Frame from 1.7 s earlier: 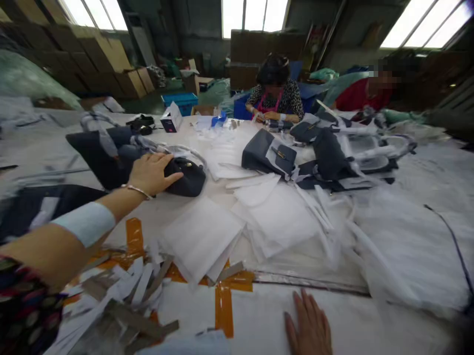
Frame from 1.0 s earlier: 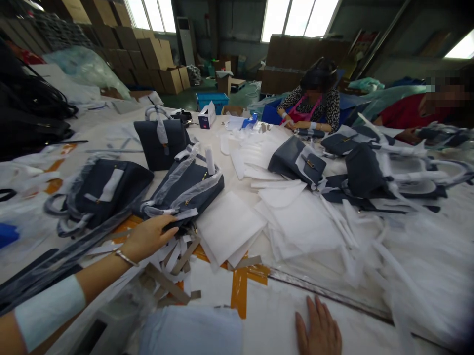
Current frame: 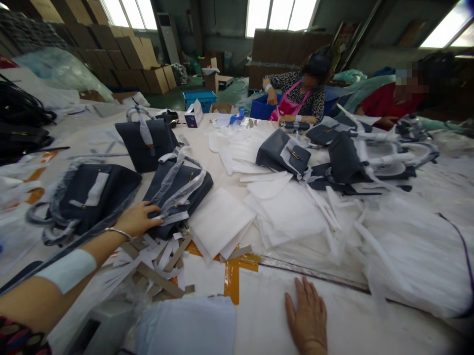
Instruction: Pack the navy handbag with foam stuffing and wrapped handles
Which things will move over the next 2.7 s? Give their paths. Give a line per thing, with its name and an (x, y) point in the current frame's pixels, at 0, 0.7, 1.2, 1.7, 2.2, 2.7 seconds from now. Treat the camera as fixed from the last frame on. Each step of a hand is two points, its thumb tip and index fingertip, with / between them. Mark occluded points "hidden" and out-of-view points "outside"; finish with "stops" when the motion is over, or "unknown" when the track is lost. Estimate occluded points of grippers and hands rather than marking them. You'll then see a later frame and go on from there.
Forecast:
navy handbag: (175, 191) (177, 190) (144, 274) hidden outside outside
right hand: (288, 297)/(298, 281) (289, 298)/(298, 282) (292, 301)/(300, 283) outside outside outside

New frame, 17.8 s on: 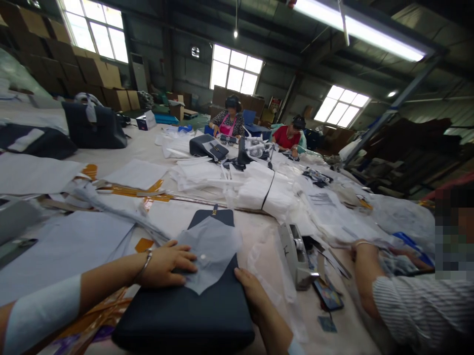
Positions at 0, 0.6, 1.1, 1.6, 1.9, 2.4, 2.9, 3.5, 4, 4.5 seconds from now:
translucent protective sheet: (209, 252) (201, 252) (204, 254) (202, 254) (202, 256) stops
left hand: (184, 280)/(199, 269) (169, 225)/(180, 223) (195, 246)/(201, 234) (193, 245)/(198, 232) (189, 247)/(195, 228) (203, 236)/(206, 227) (204, 243)/(205, 236) (202, 248)/(204, 236) (202, 251)/(205, 239) (202, 245)/(197, 239)

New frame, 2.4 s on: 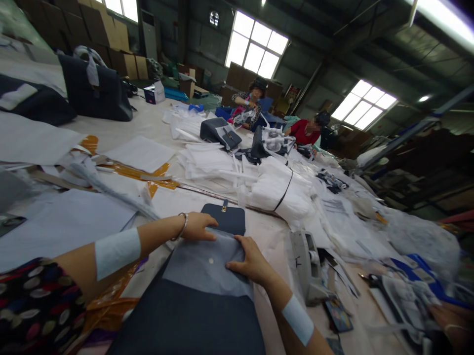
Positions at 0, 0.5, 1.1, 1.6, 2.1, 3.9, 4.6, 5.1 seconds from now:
navy handbag: (197, 304) (197, 304) (197, 304) (197, 304) (197, 304) (209, 252) (212, 248) (212, 244)
translucent protective sheet: (210, 262) (211, 262) (210, 264) (208, 268) (209, 265) (201, 266) (207, 261) (212, 255)
left hand: (214, 240)/(216, 228) (213, 247)/(213, 237) (210, 252)/(212, 237) (209, 255)/(212, 240) (210, 248)/(204, 238) unknown
right hand: (228, 267)/(235, 238) (228, 249)/(227, 232) (219, 259)/(225, 239) (218, 262)/(227, 244) (219, 260)/(231, 246) (219, 261)/(227, 248) (221, 261)/(232, 246) (224, 260)/(233, 247)

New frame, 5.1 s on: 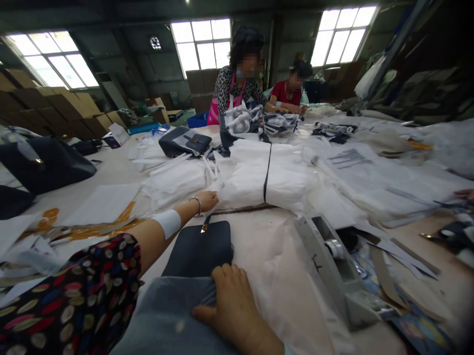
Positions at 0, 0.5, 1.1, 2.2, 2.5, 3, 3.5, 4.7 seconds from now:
translucent protective sheet: (174, 318) (174, 314) (172, 316) (182, 311) (172, 311) (181, 309) (169, 318) (169, 320)
white foam strip: hidden hidden hidden hidden (220, 201) (225, 199) (190, 209) (200, 207)

